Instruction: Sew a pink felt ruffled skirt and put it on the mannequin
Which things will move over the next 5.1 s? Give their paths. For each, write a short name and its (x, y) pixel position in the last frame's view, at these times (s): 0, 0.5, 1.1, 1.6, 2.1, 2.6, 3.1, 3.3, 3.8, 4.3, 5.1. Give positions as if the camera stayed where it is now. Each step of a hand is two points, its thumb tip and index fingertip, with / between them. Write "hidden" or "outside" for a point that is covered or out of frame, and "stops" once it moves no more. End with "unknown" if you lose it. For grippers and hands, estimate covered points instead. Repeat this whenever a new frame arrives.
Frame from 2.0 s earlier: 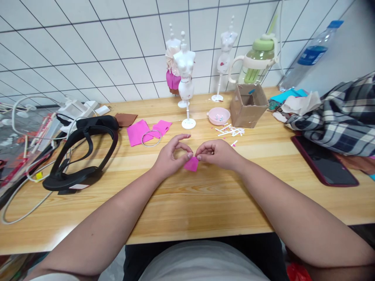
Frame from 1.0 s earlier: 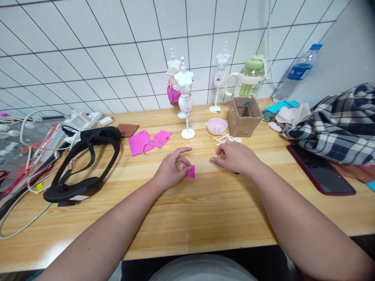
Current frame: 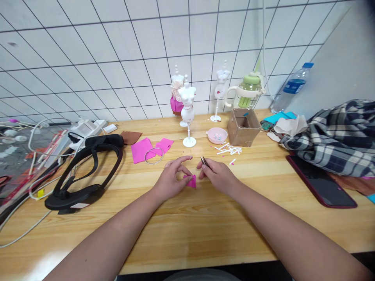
black thread snips: (204, 162) (199, 162) (200, 162) (199, 162) (199, 163) (199, 162) (200, 163) (204, 159) (214, 163) hidden hidden
left hand: (192, 177)/(191, 157) (191, 178)/(194, 161) (191, 179)/(195, 162) (192, 180)/(195, 162) (191, 182)/(196, 164) (191, 181)/(196, 164) (191, 182)/(196, 164) (191, 182)/(196, 163) (190, 177)/(192, 158) stops
right hand: (203, 166)/(198, 169) (201, 162)/(197, 171) (201, 162)/(200, 173) (201, 163)/(200, 173) (200, 163)/(201, 174) (199, 163)/(203, 175) (199, 163)/(204, 174) (203, 161)/(206, 171) (215, 166)/(217, 160) (215, 163)/(207, 163) (203, 165)/(200, 164)

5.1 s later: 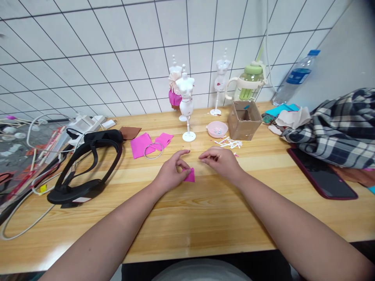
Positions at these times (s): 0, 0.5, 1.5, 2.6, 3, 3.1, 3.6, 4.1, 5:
small pink felt piece: (190, 176) (191, 176) (192, 176) (194, 175) (193, 174) (193, 174) (193, 174) (193, 176) (197, 158)
left hand: (190, 170)/(189, 152) (192, 170)/(189, 152) (194, 171)/(191, 153) (193, 173)/(195, 158) (191, 172)/(195, 157) (191, 172)/(194, 157) (190, 172)/(197, 161) (191, 176)/(196, 164) (182, 158)/(176, 143)
right hand: (202, 160)/(199, 159) (196, 171)/(193, 172) (196, 170)/(198, 169) (201, 169)/(199, 170) (201, 170)/(200, 172) (200, 170)/(199, 172) (199, 170)/(196, 171) (205, 173)/(200, 175) (204, 157)/(203, 158)

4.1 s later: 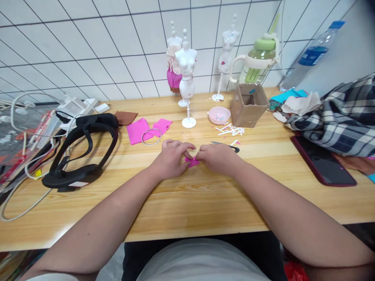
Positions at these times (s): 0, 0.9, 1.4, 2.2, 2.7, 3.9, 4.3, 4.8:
small pink felt piece: (192, 162) (197, 144) (191, 154) (192, 157) (191, 157) (193, 158) stops
left hand: (190, 162)/(195, 150) (181, 143)/(174, 127) (192, 160)/(193, 144) (190, 158)/(194, 148) (191, 158)/(195, 148) (189, 158)/(193, 144) (191, 156)/(191, 142) (194, 157)/(193, 146)
right hand: (204, 159)/(199, 161) (204, 143)/(204, 143) (199, 157)/(197, 152) (197, 160)/(196, 157) (197, 157)/(195, 155) (196, 157)/(198, 156) (197, 157)/(194, 157) (198, 156)/(196, 159)

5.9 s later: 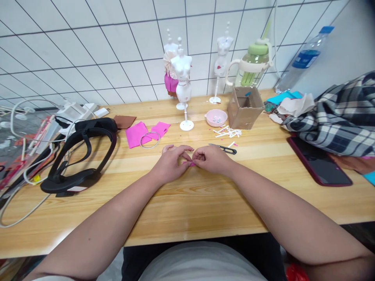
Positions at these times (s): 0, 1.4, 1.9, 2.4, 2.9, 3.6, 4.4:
black thread snips: (226, 149) (192, 145) (193, 146) (192, 148) (192, 148) (207, 147) hidden
left hand: (190, 162)/(193, 151) (186, 158)/(187, 145) (186, 158)/(188, 146) stops
right hand: (195, 162)/(194, 163) (196, 147)/(196, 157) (196, 148)/(198, 158) (194, 150)/(198, 159) (194, 150)/(198, 159) (209, 149)/(213, 148) (210, 153)/(208, 153)

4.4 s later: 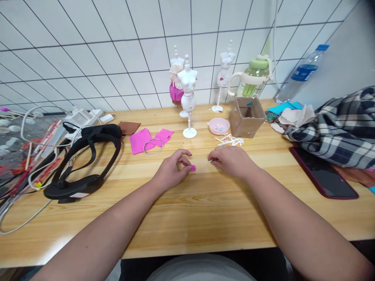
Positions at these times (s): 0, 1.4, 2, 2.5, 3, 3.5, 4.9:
left hand: (190, 167)/(191, 157) (193, 165)/(188, 154) (191, 164)/(184, 152) (195, 170)/(189, 161) (193, 169)/(196, 163) (192, 169)/(193, 162) (189, 170)/(187, 171)
right hand: (213, 161)/(211, 161) (201, 165)/(193, 167) (199, 166)/(190, 166) (197, 170)/(195, 169) (201, 169)/(199, 170) (199, 169)/(197, 170) (200, 168)/(195, 166)

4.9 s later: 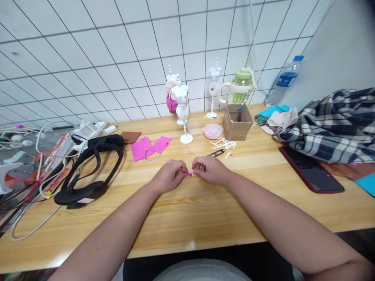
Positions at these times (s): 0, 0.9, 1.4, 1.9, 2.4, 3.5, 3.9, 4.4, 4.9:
small pink felt piece: (189, 174) (188, 166) (189, 164) (191, 165) (191, 168) stops
left hand: (186, 173)/(184, 174) (188, 165)/(181, 161) (186, 162)/(180, 161) (187, 167)/(184, 159) (186, 168)/(185, 160) (186, 168)/(185, 160) (186, 168)/(185, 161) (188, 171)/(187, 160) (184, 168)/(184, 158)
right hand: (196, 171)/(192, 169) (192, 170)/(186, 162) (190, 169)/(187, 162) (195, 170)/(191, 167) stops

